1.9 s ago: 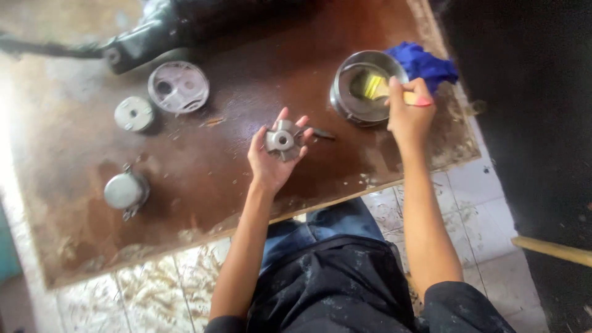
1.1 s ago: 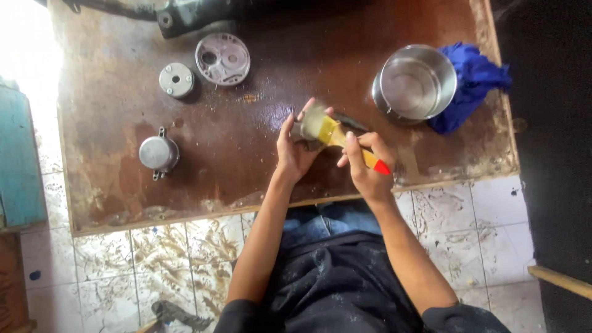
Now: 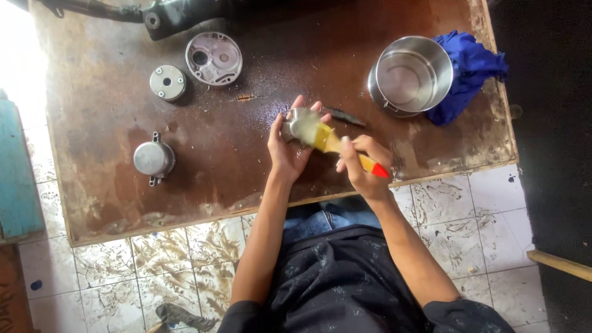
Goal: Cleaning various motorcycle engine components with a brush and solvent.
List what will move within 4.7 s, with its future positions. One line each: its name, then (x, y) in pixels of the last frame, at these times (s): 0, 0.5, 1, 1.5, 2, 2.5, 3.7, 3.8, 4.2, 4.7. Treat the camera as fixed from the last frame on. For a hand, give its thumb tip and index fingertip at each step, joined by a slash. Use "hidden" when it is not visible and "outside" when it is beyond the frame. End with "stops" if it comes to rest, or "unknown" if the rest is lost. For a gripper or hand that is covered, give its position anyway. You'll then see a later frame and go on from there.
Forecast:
yellow paintbrush with red tip: (339, 145) (346, 138) (347, 133) (343, 146) (334, 155) (340, 145) (348, 149) (348, 143) (340, 157) (343, 157)
left hand: (280, 115)/(301, 96) (277, 114)/(297, 96) (290, 116)/(312, 106) (290, 116)/(313, 101) (287, 119)/(310, 103) (289, 120)/(311, 109) (274, 116)/(295, 99) (274, 118)/(294, 105) (280, 112)/(300, 99) (286, 114)/(288, 112)

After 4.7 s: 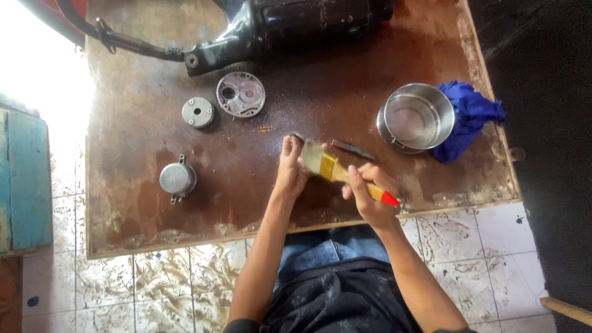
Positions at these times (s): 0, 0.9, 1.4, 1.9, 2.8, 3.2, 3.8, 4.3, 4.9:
yellow paintbrush with red tip: (348, 177) (339, 166) (346, 160) (348, 163) (344, 165) (339, 170) (343, 164) (335, 171) (338, 168)
left hand: (296, 139)/(298, 138) (293, 136)/(314, 123) (291, 137)/(303, 121) (287, 137)/(300, 119) (287, 139)/(298, 121) (282, 139)/(294, 121) (286, 138)/(299, 121) (285, 138)/(300, 122) (288, 139)/(304, 124)
right hand: (356, 170)/(361, 180) (345, 160)/(347, 171) (348, 158)/(350, 168) (345, 161)/(347, 172) (349, 163)/(351, 172) (335, 168)/(339, 178) (342, 162)/(345, 171) (330, 170)/(335, 178) (339, 165)/(342, 173)

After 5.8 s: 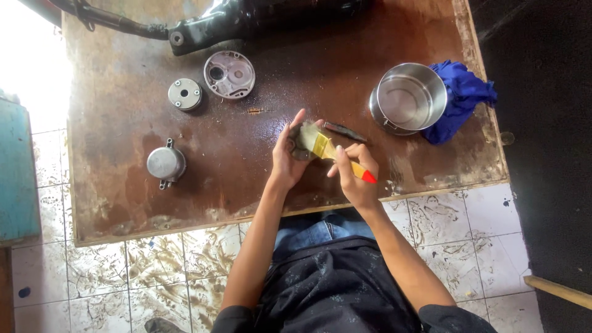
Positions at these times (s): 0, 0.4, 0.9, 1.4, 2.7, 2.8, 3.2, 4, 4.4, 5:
left hand: (286, 125)/(303, 110) (286, 124)/(302, 109) (287, 126)/(304, 111) (288, 125)/(305, 111) (287, 124)/(303, 109) (286, 124)/(302, 108) (277, 124)/(315, 121) (272, 131)/(312, 124) (290, 126)/(319, 130) (281, 128)/(304, 119)
right hand: (337, 152)/(341, 161) (329, 156)/(334, 163) (334, 155)/(338, 161) (338, 151)/(341, 160) (335, 156)/(339, 164) (341, 151)/(343, 160) (329, 157)/(332, 164) (343, 152)/(344, 158) (336, 157)/(341, 163) (328, 161)/(334, 169)

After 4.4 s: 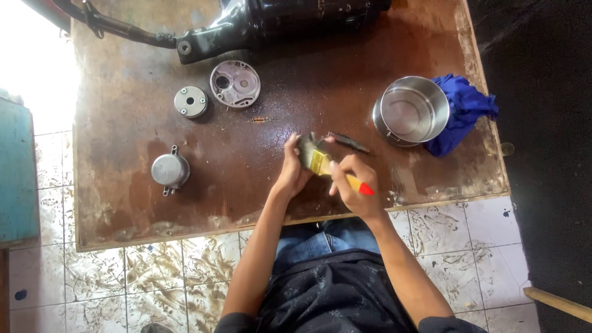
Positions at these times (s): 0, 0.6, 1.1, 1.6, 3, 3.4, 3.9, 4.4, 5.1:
yellow paintbrush with red tip: (336, 170) (332, 170) (340, 173) (441, 123) (327, 169) (341, 155) (334, 166) (327, 177) (347, 163)
left hand: (292, 133)/(321, 137) (284, 135)/(306, 126) (279, 131)/(306, 116) (276, 128)/(313, 128) (279, 129)/(313, 121) (275, 128)/(309, 119) (274, 133)/(313, 124) (278, 133)/(314, 122) (272, 134)/(306, 121)
right hand: (338, 164)/(343, 171) (330, 169)/(335, 176) (340, 168)/(346, 177) (450, 111)/(449, 124) (327, 163)/(333, 174) (342, 150)/(343, 160) (330, 168)/(336, 177) (330, 168)/(334, 179) (346, 163)/(348, 171)

